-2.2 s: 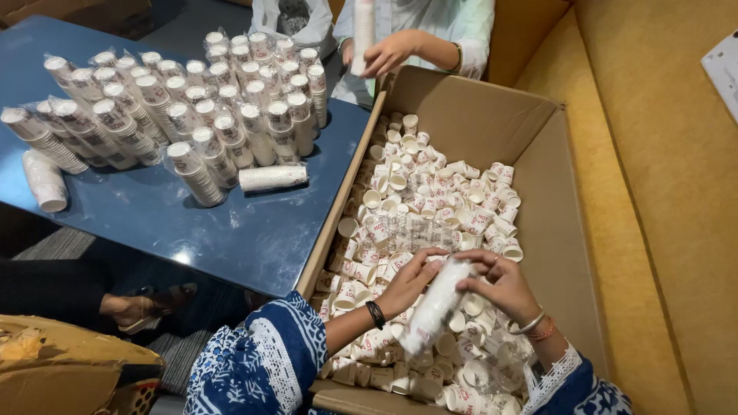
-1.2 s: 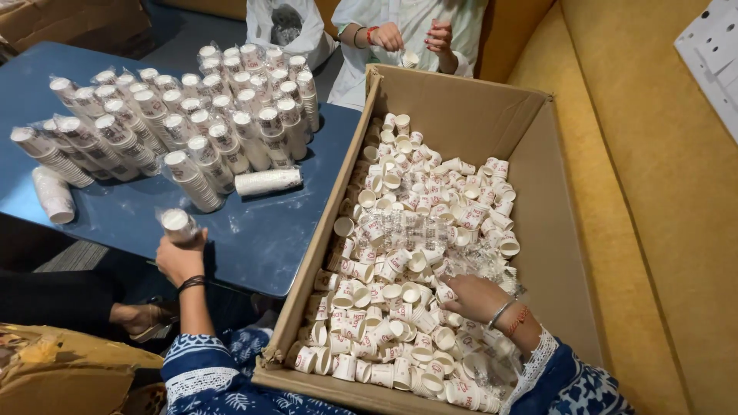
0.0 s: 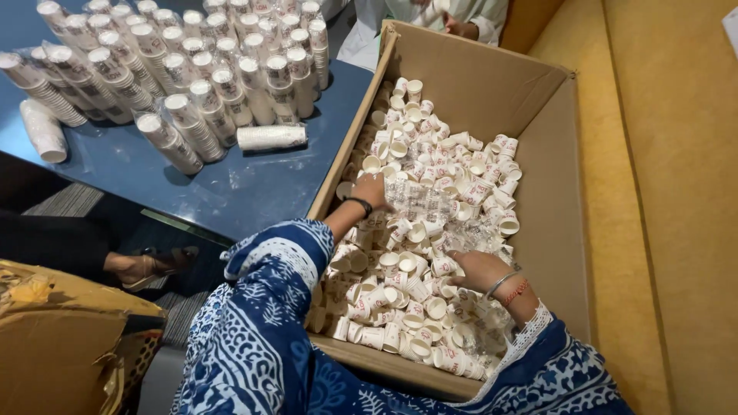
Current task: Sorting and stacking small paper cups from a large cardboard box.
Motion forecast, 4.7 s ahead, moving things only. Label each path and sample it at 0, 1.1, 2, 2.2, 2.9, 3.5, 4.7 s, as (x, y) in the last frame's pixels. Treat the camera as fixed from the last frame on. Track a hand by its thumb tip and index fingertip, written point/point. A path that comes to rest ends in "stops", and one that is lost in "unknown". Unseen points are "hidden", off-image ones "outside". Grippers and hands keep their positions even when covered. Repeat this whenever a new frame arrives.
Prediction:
stack of white paper cups with red print: hidden hidden (437, 218) (435, 230) (424, 221) (415, 224) (436, 231)
left hand: (395, 212)/(381, 179) (381, 265)/(385, 258) (414, 250)/(417, 219) (421, 248)/(423, 223) (418, 234)/(409, 209) (406, 240)/(406, 225) (444, 254)/(440, 210)
right hand: (451, 283)/(450, 253) (431, 307)/(416, 289) (435, 229)/(444, 205) (433, 235)/(432, 211) (413, 307)/(401, 285) (410, 305)/(412, 300) (445, 237)/(441, 233)

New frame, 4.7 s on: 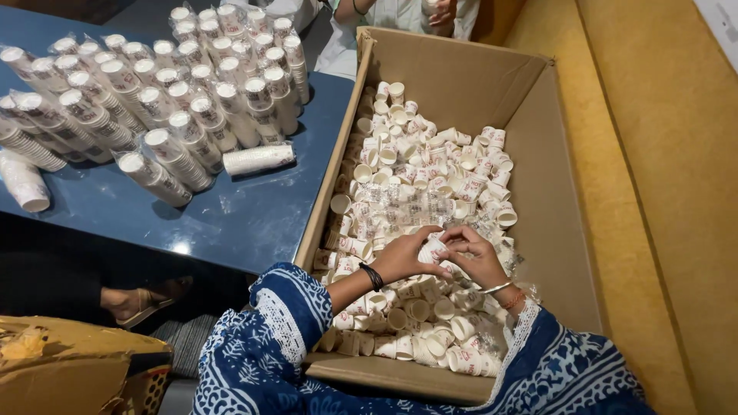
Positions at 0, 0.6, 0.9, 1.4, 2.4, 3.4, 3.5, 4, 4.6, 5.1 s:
stack of white paper cups with red print: (435, 251) (435, 242) (436, 246) (434, 258) (422, 261) (446, 256) (442, 258) (433, 246) stops
left hand: (444, 276)/(439, 229) (423, 248)/(439, 233) (434, 283)/(435, 257) (429, 283)/(439, 240) (409, 282)/(411, 272) (429, 281)/(435, 219) (429, 288)/(449, 240) (433, 271)/(443, 231) (428, 264)/(438, 226) (426, 274)/(443, 232)
right hand: (445, 257)/(440, 253) (465, 297)/(458, 280) (447, 306)/(445, 296) (439, 269)/(429, 273) (455, 294)/(444, 291) (471, 253)/(469, 247) (460, 258)/(458, 250) (436, 299)/(433, 293) (454, 266)/(451, 259) (458, 254)/(460, 239)

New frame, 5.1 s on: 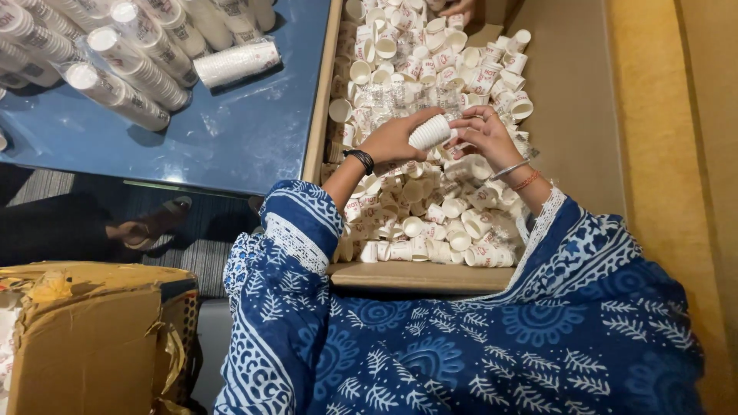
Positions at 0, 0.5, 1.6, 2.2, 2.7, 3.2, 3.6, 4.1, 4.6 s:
stack of white paper cups with red print: (429, 134) (434, 142) (433, 141) (464, 143) (450, 150) (560, 48) (552, 54) (554, 57) (544, 62)
left hand: (426, 160)/(443, 110) (421, 168)/(440, 122) (414, 167)/(436, 124) (423, 172)/(452, 132) (440, 116)/(447, 98) (378, 123)/(388, 96) (373, 114)/(372, 113) (400, 199)/(418, 180) (408, 126)/(426, 112)
right hand: (460, 134)/(463, 117) (449, 228)/(458, 221) (460, 193)/(442, 204) (491, 133)/(487, 122) (478, 126)/(428, 135) (622, 49)/(543, 31) (618, 57)/(545, 40) (624, 59)/(551, 43) (613, 60)/(543, 49)

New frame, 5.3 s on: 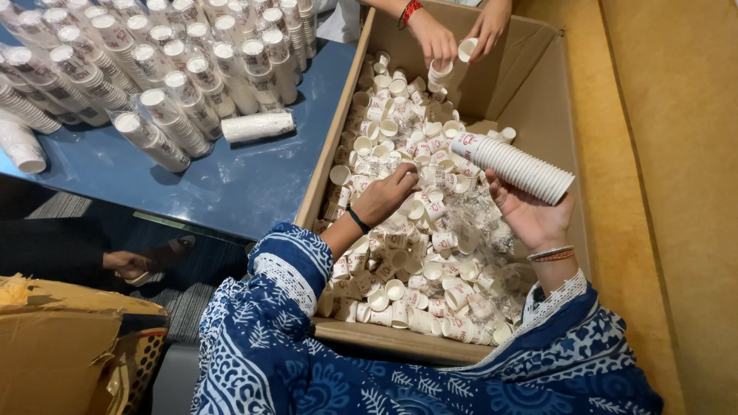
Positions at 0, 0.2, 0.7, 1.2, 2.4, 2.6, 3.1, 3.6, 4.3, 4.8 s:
stack of white paper cups with red print: (513, 167) (508, 170) (497, 176) (494, 179) (445, 216) (435, 226) (421, 244) (425, 252) (437, 218) (409, 246)
clear printed plastic sleeve: (421, 171) (420, 174) (416, 182) (418, 193) (424, 230) (425, 238) (419, 252) (424, 258) (438, 223) (410, 247)
left hand: (417, 192)/(412, 178) (414, 195)/(407, 187) (416, 205)/(406, 197) (409, 213)/(409, 211) (422, 246)/(424, 240) (429, 253)/(432, 244) (434, 269)/(440, 260) (436, 254)/(439, 247) (451, 232)/(450, 189) (443, 227)/(441, 211)
right hand: (562, 169)/(511, 158) (555, 172)/(506, 161) (540, 178)/(494, 170) (539, 181)/(494, 171) (472, 207)/(449, 210) (459, 217)/(460, 202) (437, 240)/(453, 190) (447, 233)/(446, 224) (483, 197)/(479, 191) (451, 218)/(470, 191)

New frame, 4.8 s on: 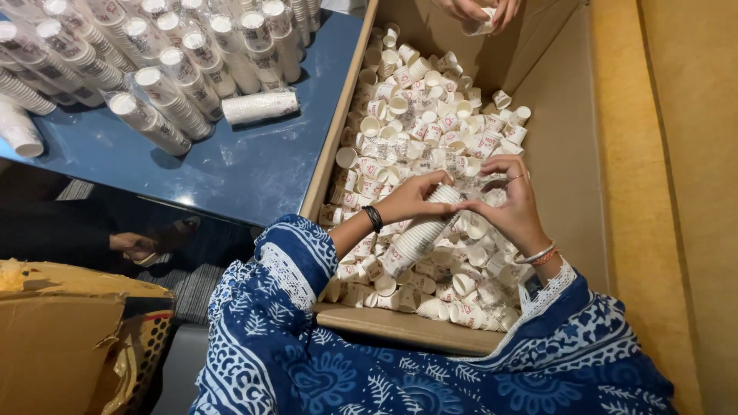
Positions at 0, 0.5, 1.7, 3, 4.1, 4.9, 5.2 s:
stack of white paper cups with red print: (421, 231) (462, 210) (132, 124) (147, 64) stops
clear printed plastic sleeve: (421, 231) (462, 210) (132, 124) (147, 64) stops
left hand: (454, 209)/(452, 192) (469, 217)/(476, 165) (211, 146)/(168, 142) (282, 183)/(282, 180) (377, 259)/(369, 245) (382, 262)/(373, 247) (381, 268)/(374, 252)
right hand: (464, 200)/(485, 173) (497, 178)/(497, 167) (518, 173)/(508, 173) (474, 198)/(474, 176) (496, 247)/(494, 219) (509, 213)/(511, 190) (529, 172)/(527, 160)

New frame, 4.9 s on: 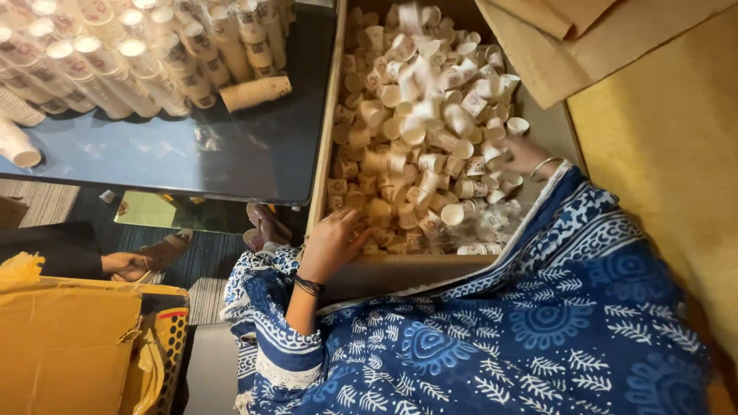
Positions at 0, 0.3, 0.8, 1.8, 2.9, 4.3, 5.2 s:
left hand: (370, 230)/(359, 218) (369, 235)/(361, 222) (367, 236)/(356, 224) (358, 236)/(351, 225) (399, 191)/(404, 167) (412, 189)/(407, 161) (416, 196)/(410, 168)
right hand: (493, 165)/(492, 142) (504, 120)/(502, 109) (435, 128)/(434, 122) (394, 182)/(384, 162) (440, 195)/(440, 170) (434, 185)/(433, 164) (447, 221)/(444, 214)

